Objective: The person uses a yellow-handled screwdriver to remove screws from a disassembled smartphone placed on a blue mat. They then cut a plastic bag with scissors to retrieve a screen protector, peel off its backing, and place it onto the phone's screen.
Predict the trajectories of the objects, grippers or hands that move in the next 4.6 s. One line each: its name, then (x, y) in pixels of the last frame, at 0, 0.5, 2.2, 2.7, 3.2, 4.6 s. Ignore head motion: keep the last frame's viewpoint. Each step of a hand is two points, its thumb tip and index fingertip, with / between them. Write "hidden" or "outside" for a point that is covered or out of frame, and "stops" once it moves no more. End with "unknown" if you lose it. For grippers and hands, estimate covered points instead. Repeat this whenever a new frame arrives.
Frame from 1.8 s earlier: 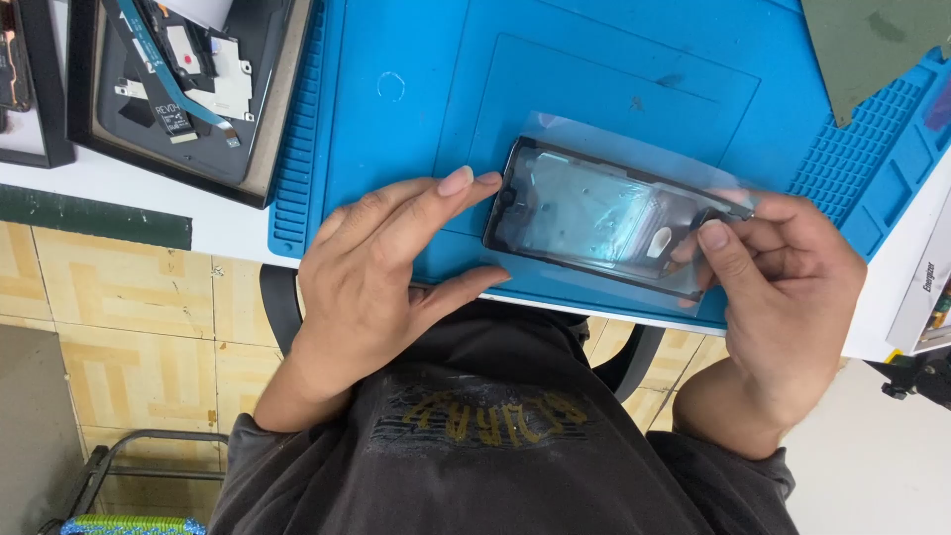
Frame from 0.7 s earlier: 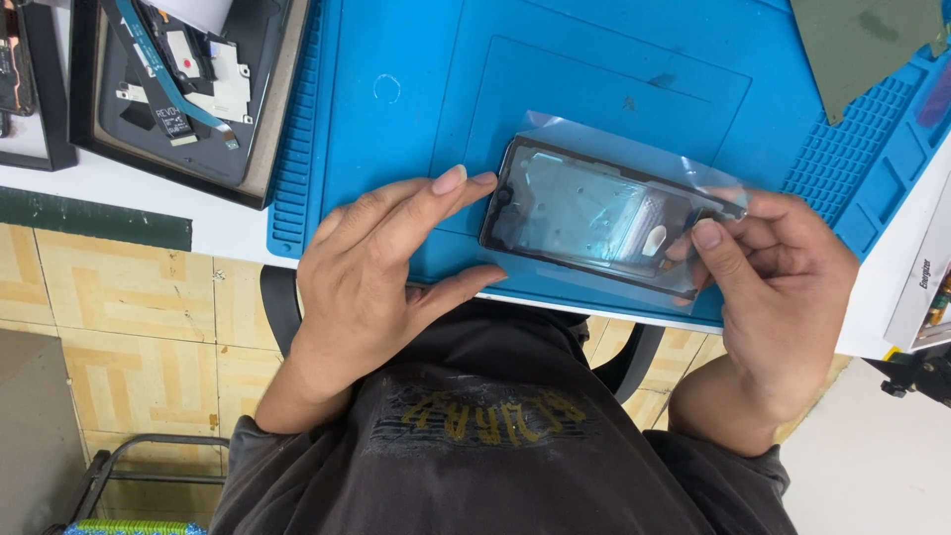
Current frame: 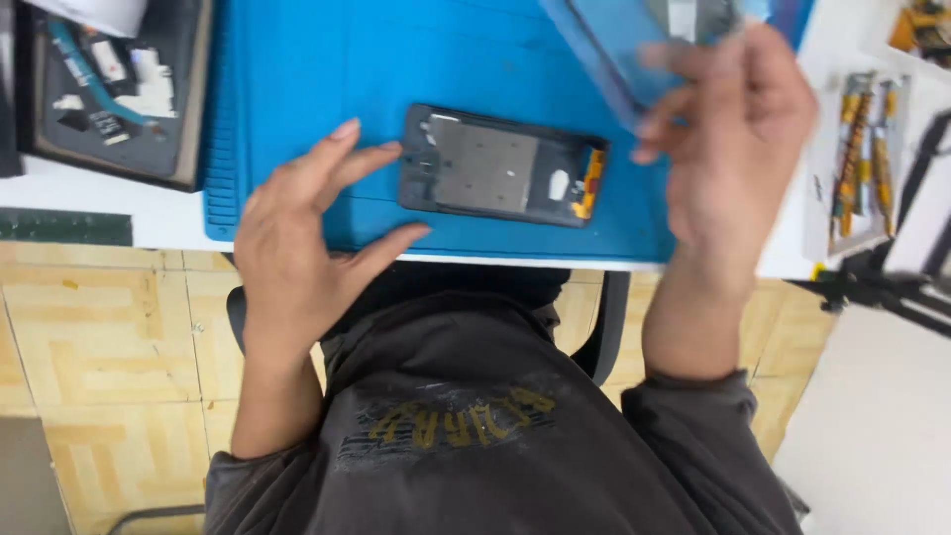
clear plastic sheet with black adhesive outline: (632, 45) (525, 62) stops
disassembled smartphone: (502, 166) (502, 166) (502, 166) (510, 192) (523, 181) (523, 181)
yellow-handled craft knife: hidden hidden hidden hidden (813, 349) (501, 302)
left hand: (431, 218)/(351, 132) (456, 236)/(442, 195) (491, 224)/(480, 174) (453, 263)/(465, 166) (472, 351)/(446, 304) (387, 237)/(406, 220)
right hand: (731, 47)/(693, 60) outside (845, 181)/(822, 183) unknown

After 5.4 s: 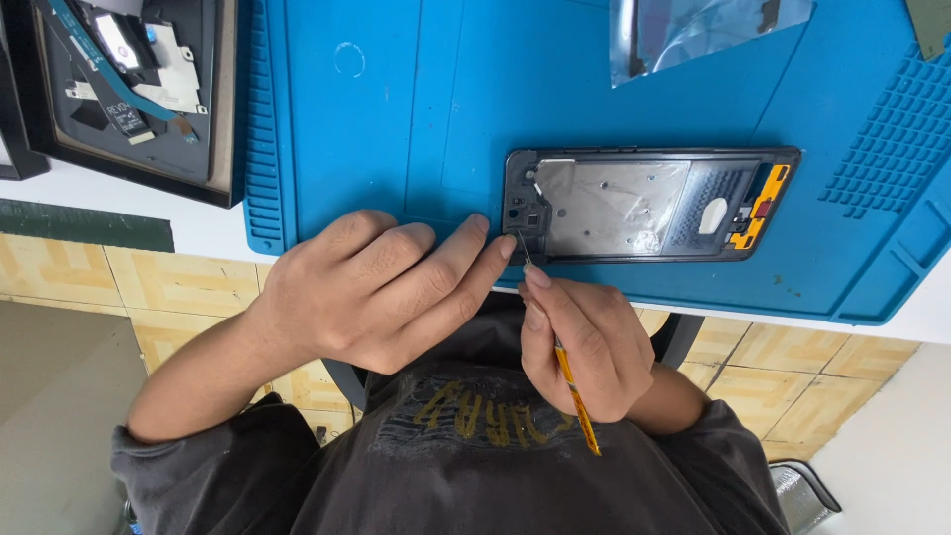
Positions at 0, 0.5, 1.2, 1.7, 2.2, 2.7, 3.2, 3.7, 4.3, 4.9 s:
left hand: (480, 266)/(505, 243) (482, 262)/(504, 243) (485, 265)/(506, 243) (515, 273)/(521, 223) (523, 270)/(528, 223) (524, 269)/(526, 225) (525, 269)/(528, 228) (525, 273)/(525, 232) (523, 276)/(522, 235) (525, 282)/(525, 242)
right hand: (535, 303)/(534, 280) (528, 300)/(531, 282) (546, 318)/(544, 304) (533, 322)/(547, 311) (537, 317)/(545, 312) (535, 315)/(544, 310) (525, 304)/(535, 303) (527, 316)/(540, 306) (528, 317)/(535, 312) (521, 317)/(535, 312)

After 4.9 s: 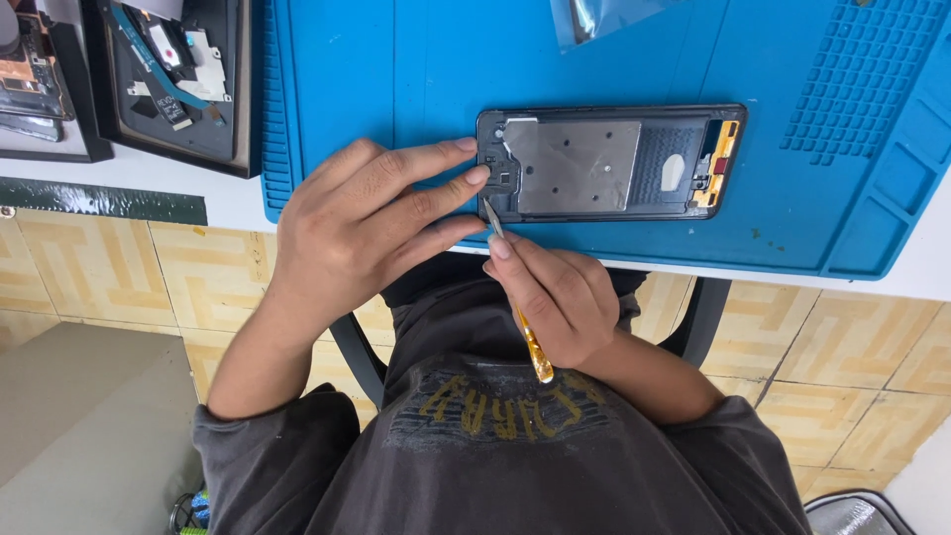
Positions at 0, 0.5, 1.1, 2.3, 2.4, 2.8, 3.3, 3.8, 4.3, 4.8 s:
yellow-handled craft knife: (517, 300) (587, 353) (581, 297) (579, 294) (576, 294) (583, 304) (539, 317) (520, 306) (530, 321) (525, 320)
left hand: (488, 219)/(477, 173) (484, 253)/(480, 196) (510, 214)/(512, 202) (517, 208)/(498, 201) (509, 202)/(490, 201) (449, 173)/(448, 177) (486, 263)/(479, 254) (483, 263)/(476, 253) (484, 271)/(473, 259) (486, 274)/(476, 259)
right hand: (491, 257)/(497, 245) (554, 322)/(549, 280) (549, 275)/(547, 237) (548, 270)/(541, 235) (547, 271)/(541, 236) (543, 282)/(546, 231) (506, 264)/(503, 249) (497, 255)/(489, 245) (506, 273)/(488, 257) (500, 268)/(481, 256)

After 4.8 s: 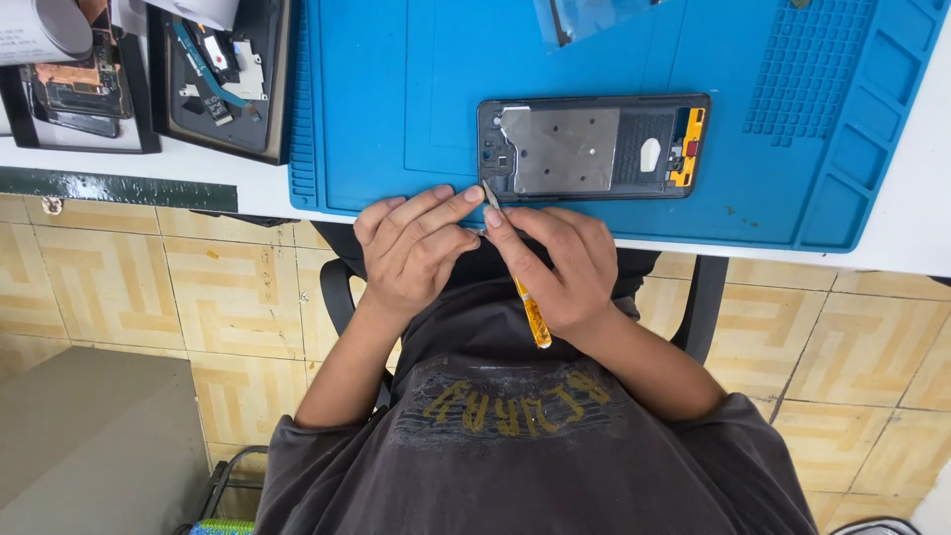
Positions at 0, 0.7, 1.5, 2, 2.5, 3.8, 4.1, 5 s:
yellow-handled craft knife: (517, 273) (522, 274) (538, 278) (536, 276) (539, 277) (531, 277) (534, 277) (538, 274)
right hand: (495, 228)/(478, 216) (505, 234)/(484, 215) (527, 238)/(501, 222) (530, 237)/(500, 215) (528, 242)/(502, 224) (525, 236)/(496, 213) (522, 233)/(497, 212) (533, 237)/(505, 211)

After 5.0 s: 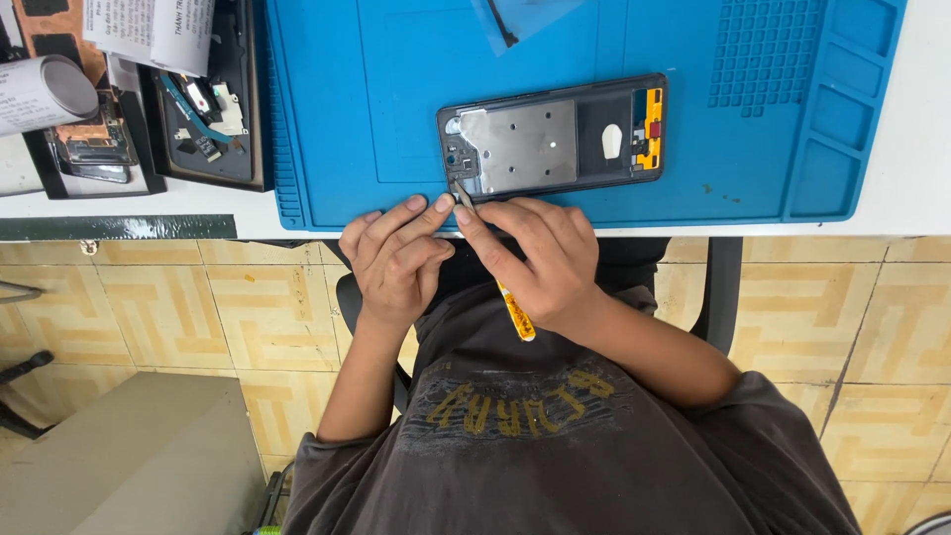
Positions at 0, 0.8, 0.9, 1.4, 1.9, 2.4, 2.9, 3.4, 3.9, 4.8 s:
yellow-handled craft knife: (495, 270) (491, 268) (490, 266) (598, 274) (584, 234) (564, 233) stops
left hand: (455, 249)/(442, 243) (452, 255)/(443, 246) (452, 253)/(442, 247) (448, 195)/(441, 186) (468, 179)/(453, 174) (471, 177)/(448, 179) (470, 175)/(449, 178) (475, 168)/(446, 175) (468, 163)/(450, 168) (464, 164)/(444, 164)
right hand: (485, 235)/(458, 213) (471, 221)/(454, 209) (470, 217)/(452, 205) (578, 237)/(557, 208) (542, 200)/(549, 171) (528, 194)/(531, 171) (524, 196)/(531, 171) stops

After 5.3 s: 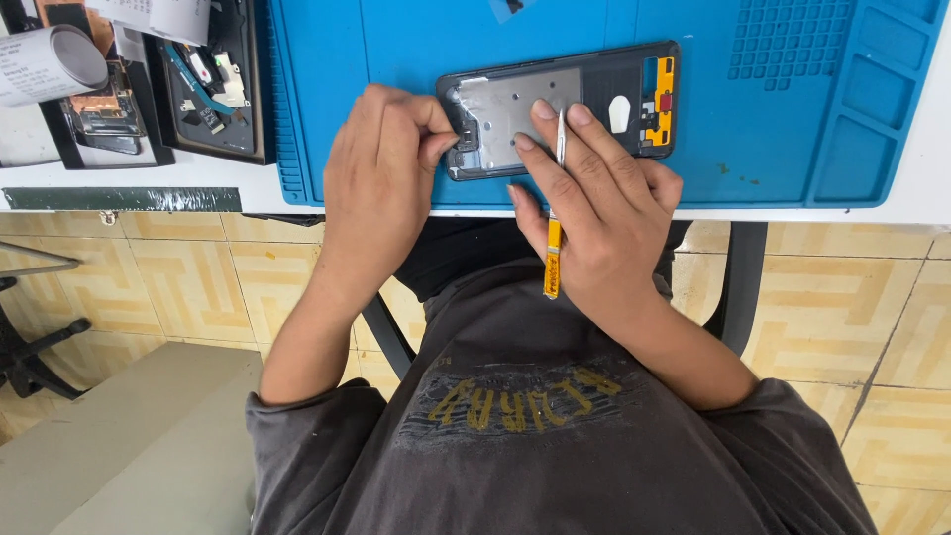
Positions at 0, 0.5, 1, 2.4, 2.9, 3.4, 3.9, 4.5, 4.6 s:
yellow-handled craft knife: (556, 210) (580, 275) (517, 230) (494, 228) (498, 231) (625, 274) outside outside outside
left hand: (452, 129)/(432, 129) (444, 153)/(428, 114) (447, 138)/(440, 121) (447, 120)/(437, 118) (439, 117)/(434, 116) (344, 115)/(311, 130) (155, 285)/(168, 313) (189, 266)/(122, 287) (177, 268)/(174, 278)
right hand: (511, 170)/(518, 143) (563, 283)/(550, 191) (481, 184)/(480, 167) (471, 179)/(468, 161) (473, 179)/(469, 162) (588, 241)/(592, 230) outside outside outside

